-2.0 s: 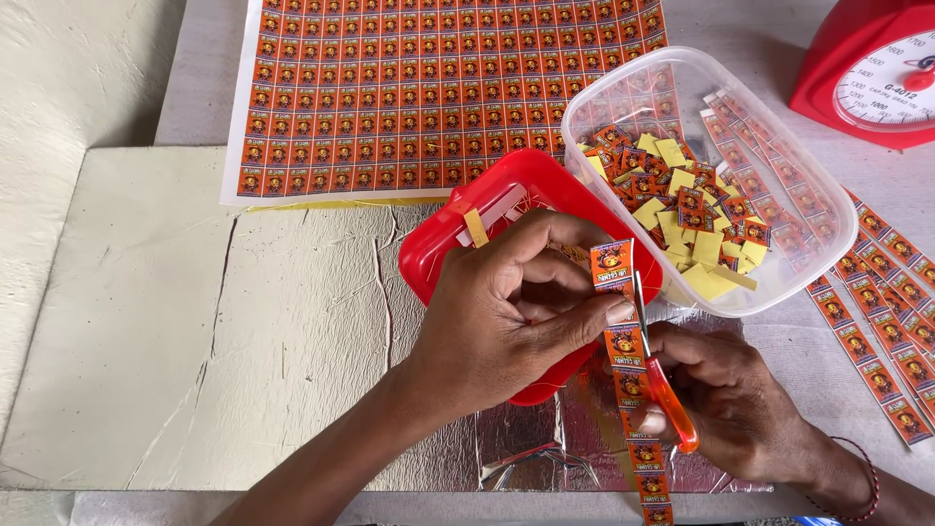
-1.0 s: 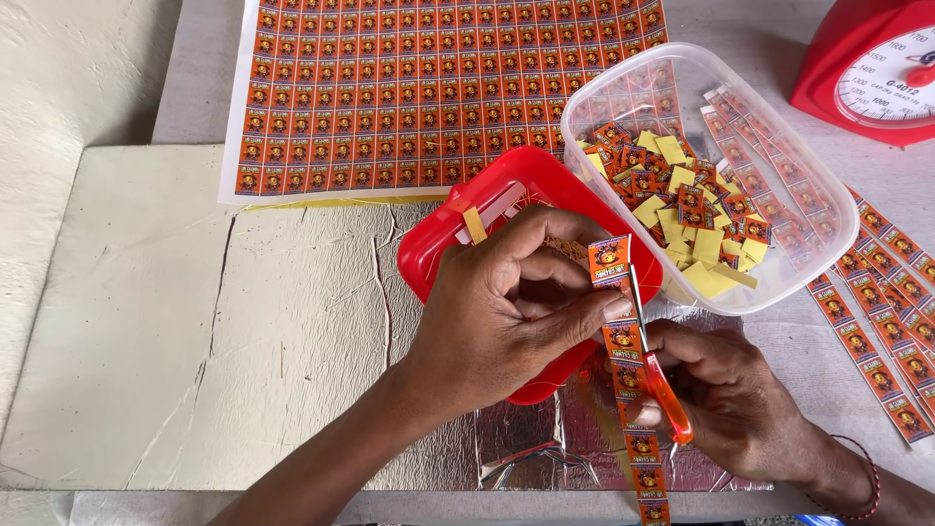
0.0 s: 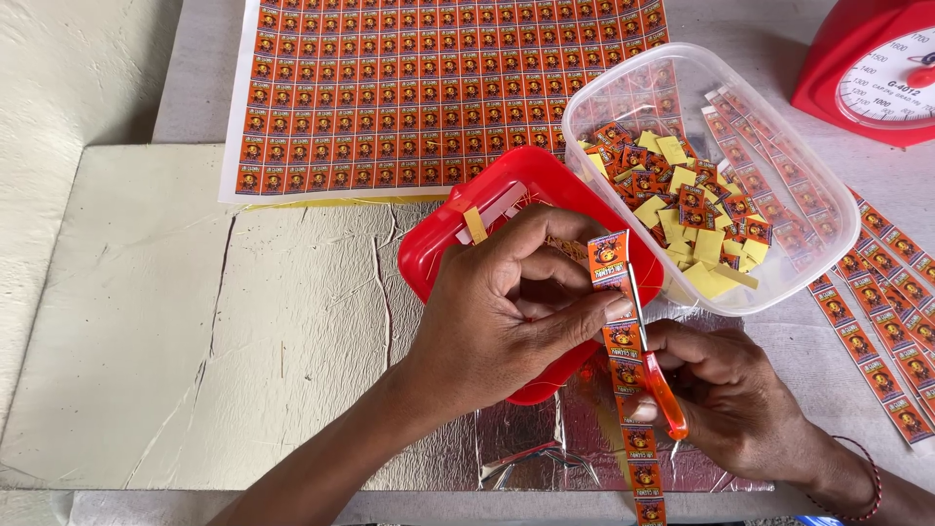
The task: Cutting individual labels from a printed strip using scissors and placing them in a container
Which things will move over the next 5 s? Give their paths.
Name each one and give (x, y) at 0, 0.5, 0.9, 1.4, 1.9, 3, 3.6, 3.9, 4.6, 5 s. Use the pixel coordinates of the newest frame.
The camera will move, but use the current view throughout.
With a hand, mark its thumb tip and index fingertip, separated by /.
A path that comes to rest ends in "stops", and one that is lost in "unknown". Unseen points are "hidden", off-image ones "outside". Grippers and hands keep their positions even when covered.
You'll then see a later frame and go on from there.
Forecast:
strip of orange printed labels: (628, 377) (628, 377) (628, 376) (625, 378) (631, 395) stops
left hand: (624, 309)/(603, 255) (626, 310)/(606, 241) (630, 310)/(605, 230) (605, 271)/(584, 219) (623, 306)/(617, 253) (626, 306)/(609, 266) (623, 306)/(608, 264) (623, 306)/(608, 264) (625, 316)/(613, 277) (628, 312)/(616, 273)

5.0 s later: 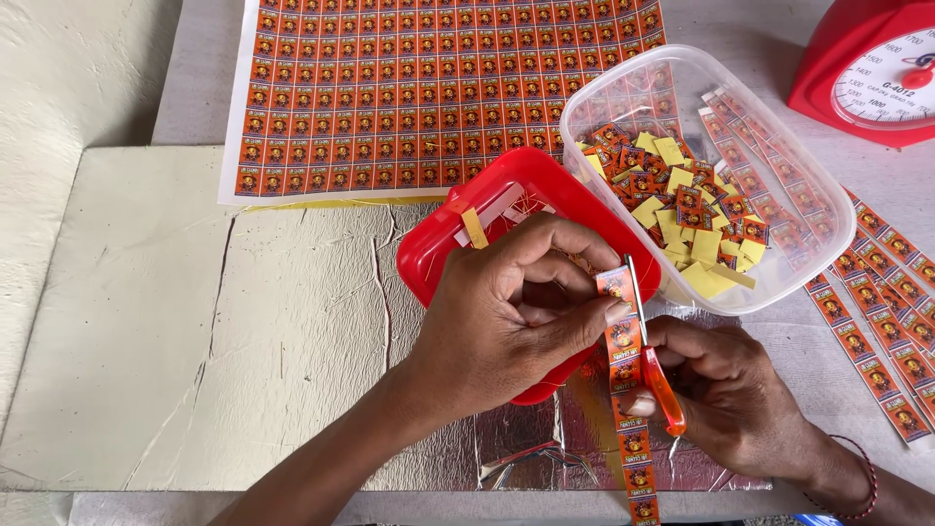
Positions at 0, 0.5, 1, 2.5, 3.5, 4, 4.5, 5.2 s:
orange-handled scissors: (647, 352) (713, 342) (771, 327) (664, 212) (574, 177) (577, 191) (697, 171) (740, 139)
strip of orange printed labels: (628, 394) (555, 359) (408, 349) (378, 347) (438, 346) (441, 343) (475, 358) (550, 261)
left hand: (624, 312)/(612, 273) (508, 233)/(514, 192) (413, 163)/(453, 143) (393, 146)/(426, 128) (452, 180)/(452, 172) (455, 179)/(456, 165) (570, 268)/(560, 230) (582, 281)/(594, 218)
right hand: (626, 399)/(615, 376) (677, 406)/(669, 362) (695, 343)/(751, 302) (607, 259)/(625, 214) (585, 218)/(574, 212) (586, 220)/(582, 205) (649, 255)/(652, 186) (663, 208)/(689, 152)

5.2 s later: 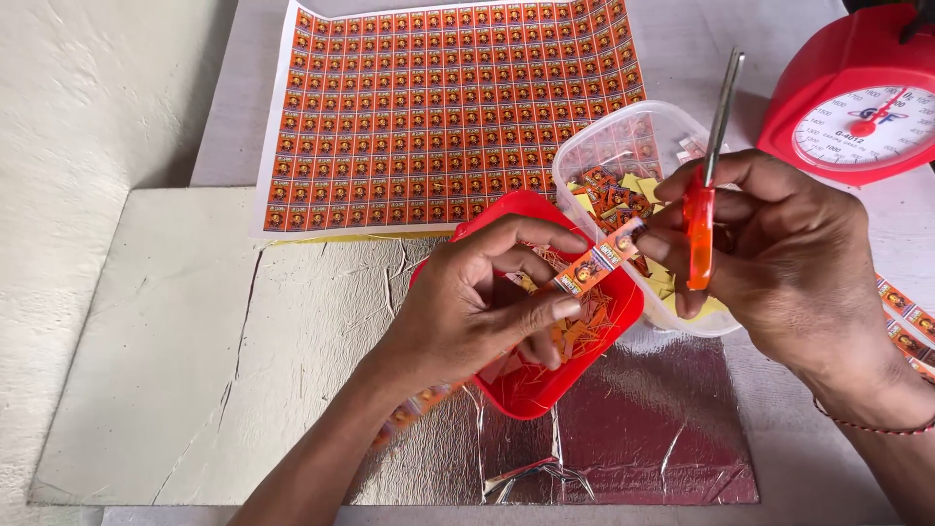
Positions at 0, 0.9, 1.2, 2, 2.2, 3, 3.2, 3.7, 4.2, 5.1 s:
orange-handled scissors: (704, 190) (614, 335) (642, 310) (696, 227) (695, 231) (793, 156) (791, 157) (778, 158) outside (702, 383)
strip of orange printed labels: (548, 292) (412, 231) (454, 255) (514, 343) (459, 351) (475, 210) (465, 203) (581, 244) (570, 292) (548, 366)
clear plastic container of cut labels: (650, 205) (650, 205) (650, 205) (650, 205) (650, 205) (682, 231) (673, 231) (661, 231) stops
red plastic container of paper scraps: (526, 304) (526, 304) (526, 304) (526, 304) (526, 304) (527, 310) (520, 313) (505, 316) stops
left hand: (574, 309)/(584, 256) (342, 139)/(307, 113) (343, 159)/(314, 152) (461, 303)/(436, 244) (673, 341)/(653, 247) (490, 219)/(484, 183) (481, 217)/(471, 179) (593, 269)/(613, 238) (616, 271)/(634, 250) (640, 306)/(668, 280)
right hand: (644, 247)/(664, 199) (559, 389)/(567, 321) (604, 364)/(605, 302) (665, 294)/(668, 229) (661, 296)/(663, 227) (747, 197)/(773, 164) (737, 197)/(767, 167) (732, 197)/(755, 169) (865, 161)/(882, 128) (708, 445)/(673, 401)

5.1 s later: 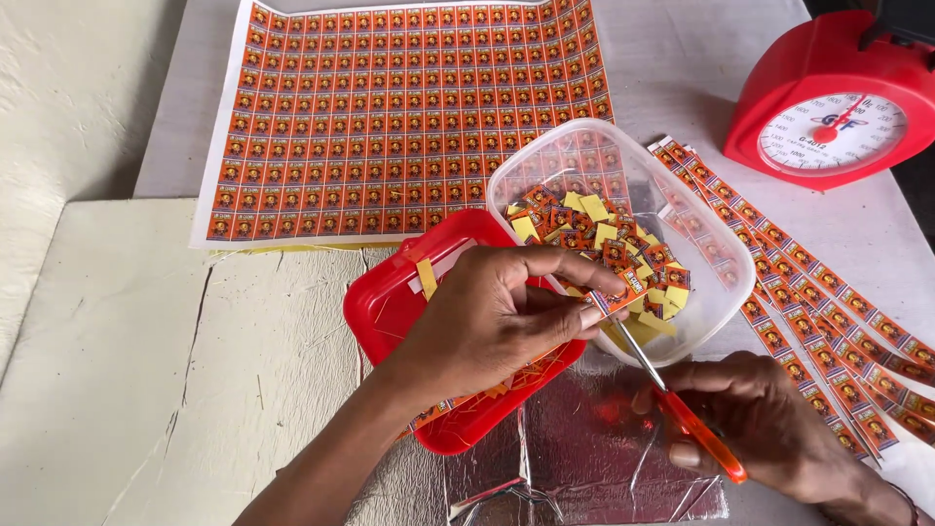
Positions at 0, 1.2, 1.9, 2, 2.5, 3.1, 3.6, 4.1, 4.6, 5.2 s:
strip of orange printed labels: (504, 383) (501, 382) (513, 384) (513, 384) (513, 383) (512, 384) (463, 407) (463, 407) (600, 320) (602, 324)
left hand: (597, 318)/(625, 291) (591, 318)/(622, 297) (603, 325)/(626, 298) (604, 325)/(628, 297) (604, 330)/(629, 294) (605, 330)/(632, 304) (607, 335)/(636, 307) (607, 332)/(637, 308) (605, 337)/(639, 311) (612, 345)/(643, 317)
right hand: (671, 459)/(637, 412) (645, 448)/(623, 411) (653, 456)/(613, 397) (653, 453)/(616, 401) (653, 456)/(613, 396) (647, 453)/(614, 404) (651, 455)/(623, 408) (648, 456)/(610, 398) (646, 457)/(613, 404) (647, 456)/(618, 405)

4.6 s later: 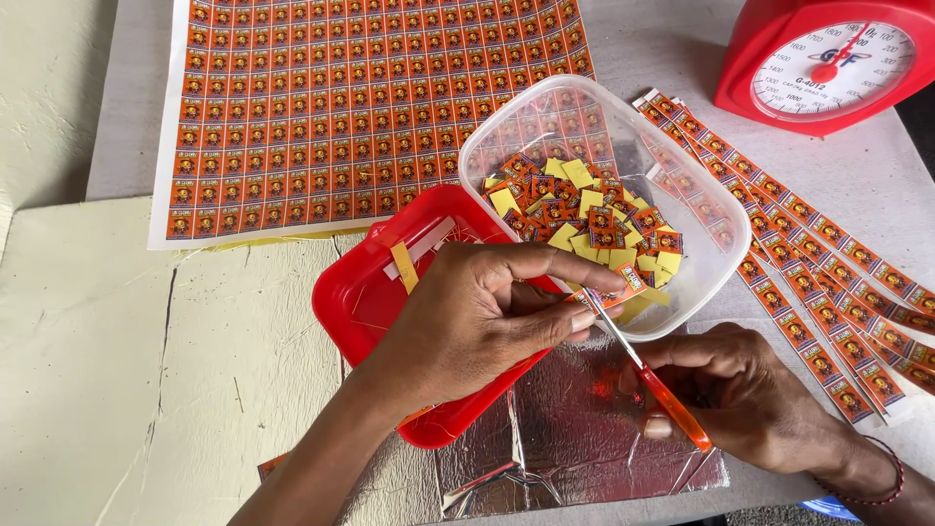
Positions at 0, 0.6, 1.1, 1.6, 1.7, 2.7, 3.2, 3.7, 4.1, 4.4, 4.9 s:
orange-handled scissors: (643, 370) (643, 370) (644, 372) (644, 372) (644, 371) (705, 348) (642, 405) (583, 403) (569, 400) stops
strip of orange printed labels: (581, 300) (584, 304) (582, 303) (583, 306) (583, 306) (570, 281) (389, 363) (475, 324) (335, 450) (342, 445) (343, 445)
left hand: (588, 318)/(623, 287) (595, 326)/(628, 293) (594, 324)/(627, 290) (601, 326)/(634, 297) (600, 327)/(633, 293) (578, 297)/(589, 223) (471, 310)/(478, 286) (489, 346)/(497, 280) (482, 342)/(492, 267) (481, 347)/(493, 266) (484, 349)/(493, 269)
right hand: (640, 436)/(604, 384) (641, 436)/(610, 384) (641, 434)/(605, 377) (639, 435)/(617, 391) (640, 434)/(610, 391) (677, 402)/(660, 357) (618, 476)/(607, 413) (584, 473)/(557, 417) (568, 467)/(547, 426) (566, 462)/(548, 427) (567, 463)/(555, 431)

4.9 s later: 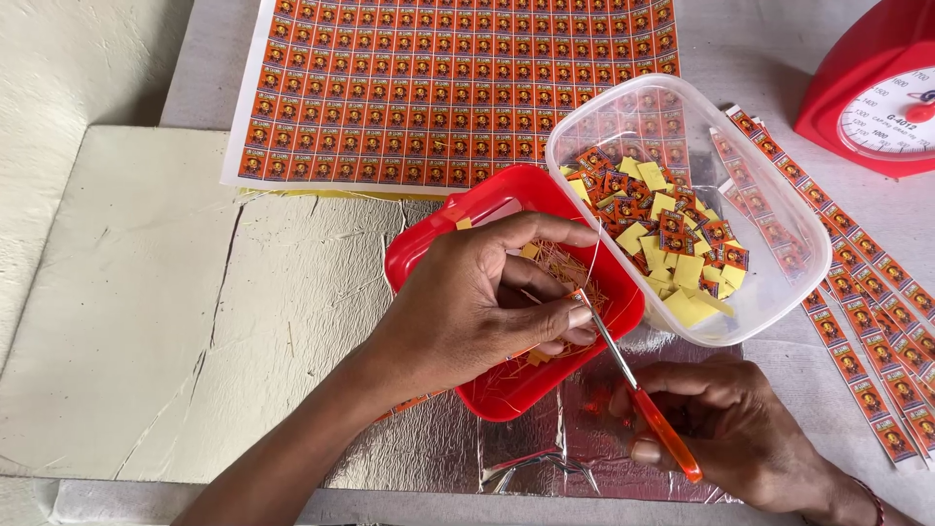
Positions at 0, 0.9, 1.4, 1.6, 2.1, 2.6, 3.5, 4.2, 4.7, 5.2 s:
strip of orange printed labels: (428, 396) (425, 401) (422, 400) (426, 402) (423, 402) (451, 397) (452, 397) (435, 403) (428, 401) (426, 398)
left hand: (586, 323)/(599, 247) (598, 315)/(605, 290) (589, 322)/(588, 324) (596, 327)/(591, 344) (593, 327)/(590, 343) (603, 334)/(596, 349) (602, 333)/(593, 353) (601, 337)/(587, 357) (599, 332)/(593, 345) (596, 320)/(595, 313)

